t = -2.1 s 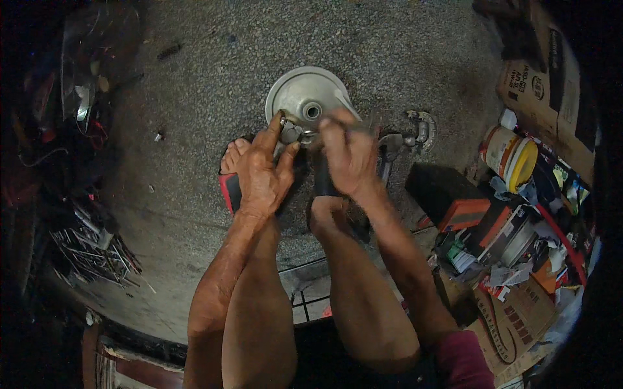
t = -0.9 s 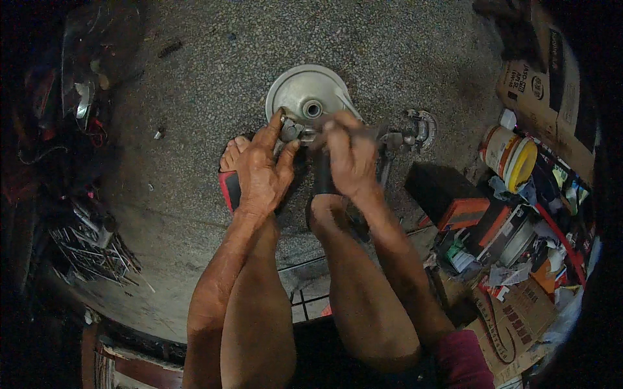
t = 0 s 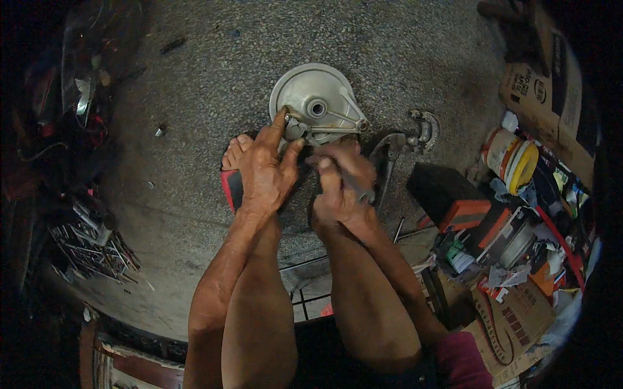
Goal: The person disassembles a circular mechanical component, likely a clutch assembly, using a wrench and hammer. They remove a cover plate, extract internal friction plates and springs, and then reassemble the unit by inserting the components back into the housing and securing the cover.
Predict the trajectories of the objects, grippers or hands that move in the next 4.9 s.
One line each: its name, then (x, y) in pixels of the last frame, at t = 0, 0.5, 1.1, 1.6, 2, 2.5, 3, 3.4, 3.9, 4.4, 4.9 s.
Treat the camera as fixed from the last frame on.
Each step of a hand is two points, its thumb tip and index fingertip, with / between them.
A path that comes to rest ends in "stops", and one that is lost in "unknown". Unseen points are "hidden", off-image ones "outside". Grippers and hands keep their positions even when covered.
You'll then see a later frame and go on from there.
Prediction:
long combination wrench: (341, 169) (330, 174) (342, 102) (360, 143) (336, 176) (335, 183) (336, 182) (328, 177) (341, 168) (344, 107) (340, 175)
right hand: (326, 159)/(320, 151) (317, 168)/(315, 156) (339, 88)/(329, 100) (351, 133)/(343, 128) (324, 170)/(321, 156) (324, 175)/(317, 159) (322, 172)/(319, 156) (316, 173)/(313, 156) (324, 156)/(317, 146) (347, 91)/(335, 105) (324, 165)/(317, 152)

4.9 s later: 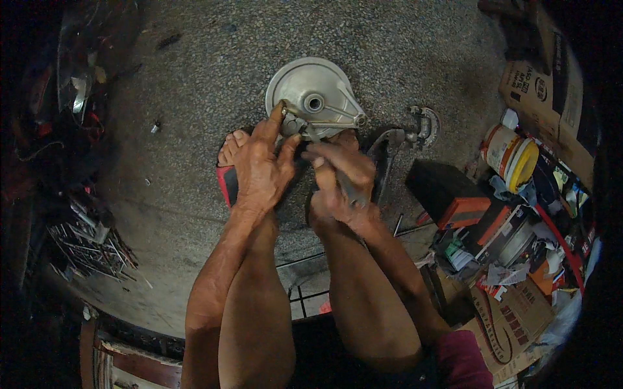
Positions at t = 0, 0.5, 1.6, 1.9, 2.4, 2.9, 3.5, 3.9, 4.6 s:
long combination wrench: (336, 170) (330, 168) (345, 101) (342, 97) (357, 119) (333, 168) (326, 164) (339, 157) (347, 144)
right hand: (320, 160)/(313, 147) (315, 161)/(310, 145) (338, 92)/(323, 105) (335, 86)/(322, 103) (346, 118)/(339, 117) (319, 161)/(311, 143) (302, 153)/(299, 145) (324, 143)/(319, 138) (329, 126)/(321, 128)

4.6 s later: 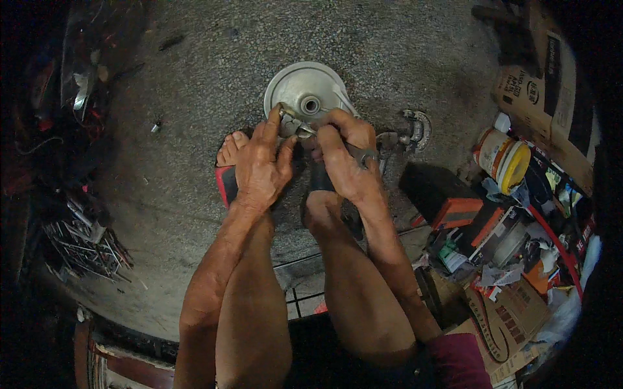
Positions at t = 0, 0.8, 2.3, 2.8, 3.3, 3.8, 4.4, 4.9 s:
long combination wrench: (343, 145) (345, 130) (336, 116) (339, 115) (341, 113) (339, 114) (339, 122) (394, 77)
short combination wrench: hidden hidden hidden hidden hidden hidden (278, 115) (256, 110)
left hand: (289, 140)/(276, 109) (289, 142)/(276, 109) (289, 140)/(276, 106) (287, 139)/(272, 108) (287, 140)/(273, 109) (289, 141)/(274, 108) (278, 128)/(272, 112) (253, 116)/(250, 107)
right hand: (325, 127)/(318, 130) (319, 118)/(320, 126) (355, 82)/(349, 105) (357, 76)/(350, 99) (357, 75)/(353, 96) (358, 74)/(353, 97) (356, 111)/(367, 127) (420, 85)/(415, 95)

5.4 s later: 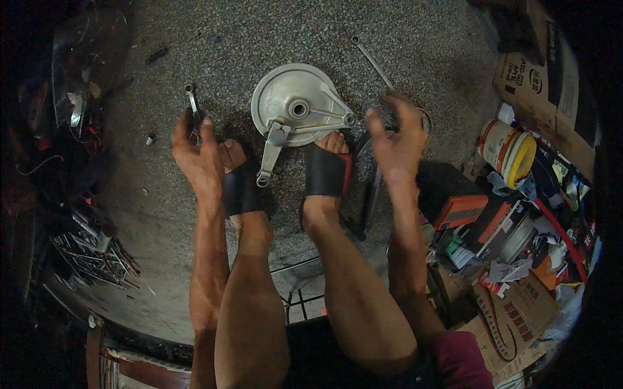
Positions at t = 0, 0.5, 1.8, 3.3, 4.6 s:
round silver brake backing plate with lever arm: (295, 104) (293, 102) (297, 89) stops
left hand: (203, 121)/(190, 111) (251, 126)/(254, 122) (270, 105)/(282, 109) (285, 107)/(277, 96) (277, 126)/(252, 108)
right hand: (374, 112)/(389, 92) (327, 138)/(330, 89) (343, 123)/(351, 123) (333, 117)/(344, 113) (381, 102)/(394, 86)

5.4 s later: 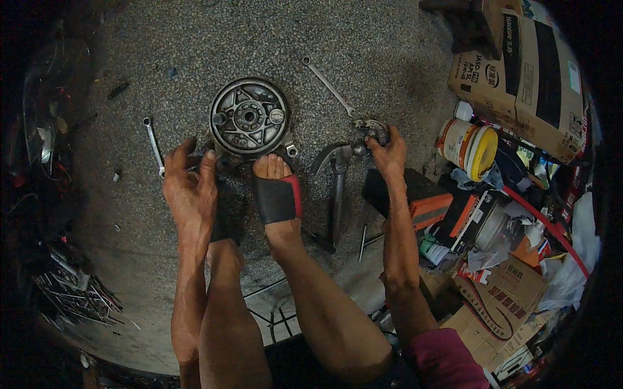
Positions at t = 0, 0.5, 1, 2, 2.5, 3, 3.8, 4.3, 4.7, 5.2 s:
pair of curved brake shoes with springs: (371, 133) (352, 150) (281, 180) (250, 178) (253, 179) (251, 168) (240, 164) (228, 154) (233, 145) (243, 145)
left hand: (207, 153)/(192, 140) (258, 164)/(252, 148) (259, 177)/(255, 138) (225, 192)/(239, 139) (212, 181)/(245, 146) (233, 172)/(238, 147) (227, 167)/(231, 159) (221, 153)/(224, 148) (228, 155)/(230, 147) (226, 163)/(227, 156)
right hand: (369, 138)/(384, 126) (348, 155)/(343, 148) (272, 181)/(278, 162) (267, 182)/(281, 151) (269, 170)/(282, 148) (263, 161)/(271, 134) (265, 183)/(246, 151) (250, 174)/(228, 149) (249, 172)/(232, 147) (246, 181)/(232, 154)

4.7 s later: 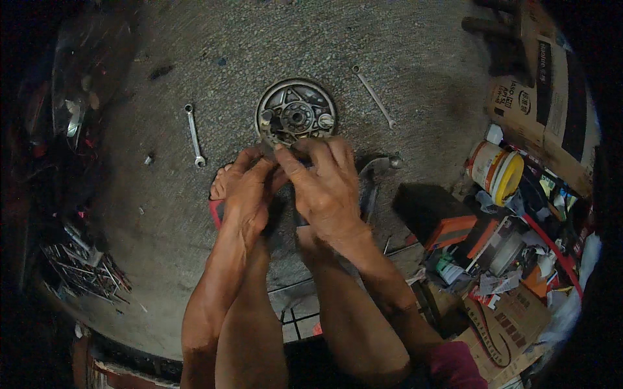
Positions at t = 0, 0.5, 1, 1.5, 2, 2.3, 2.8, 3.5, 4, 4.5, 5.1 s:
round silver brake backing plate with lever arm: (296, 116) (296, 116) (296, 116) (296, 116) (289, 96) (286, 91) (287, 142) (294, 162) (287, 156) (298, 144) (293, 147)
pair of curved brake shoes with springs: (279, 144) (287, 145) (285, 146) (280, 140) (290, 122) (296, 115) (283, 111) (293, 124) (278, 112) (289, 100) (282, 101)
left hand: (270, 153)/(271, 144) (265, 161)/(267, 153) (271, 156)/(268, 148) (277, 157)/(261, 146) (298, 141)/(270, 104) (303, 135)/(277, 95) (282, 132)/(259, 101) (294, 144)/(265, 116) (282, 133)/(264, 111) (297, 114)/(277, 104) (284, 120)/(262, 105)
right hand: (293, 174)/(280, 147) (289, 181)/(278, 153) (291, 177)/(279, 153) (302, 163)/(284, 138) (301, 129)/(301, 105) (303, 122)/(314, 104) (284, 114)/(300, 95) (280, 118)/(310, 115) (266, 103)/(293, 94) (277, 87)/(308, 80) (267, 93)/(298, 79)

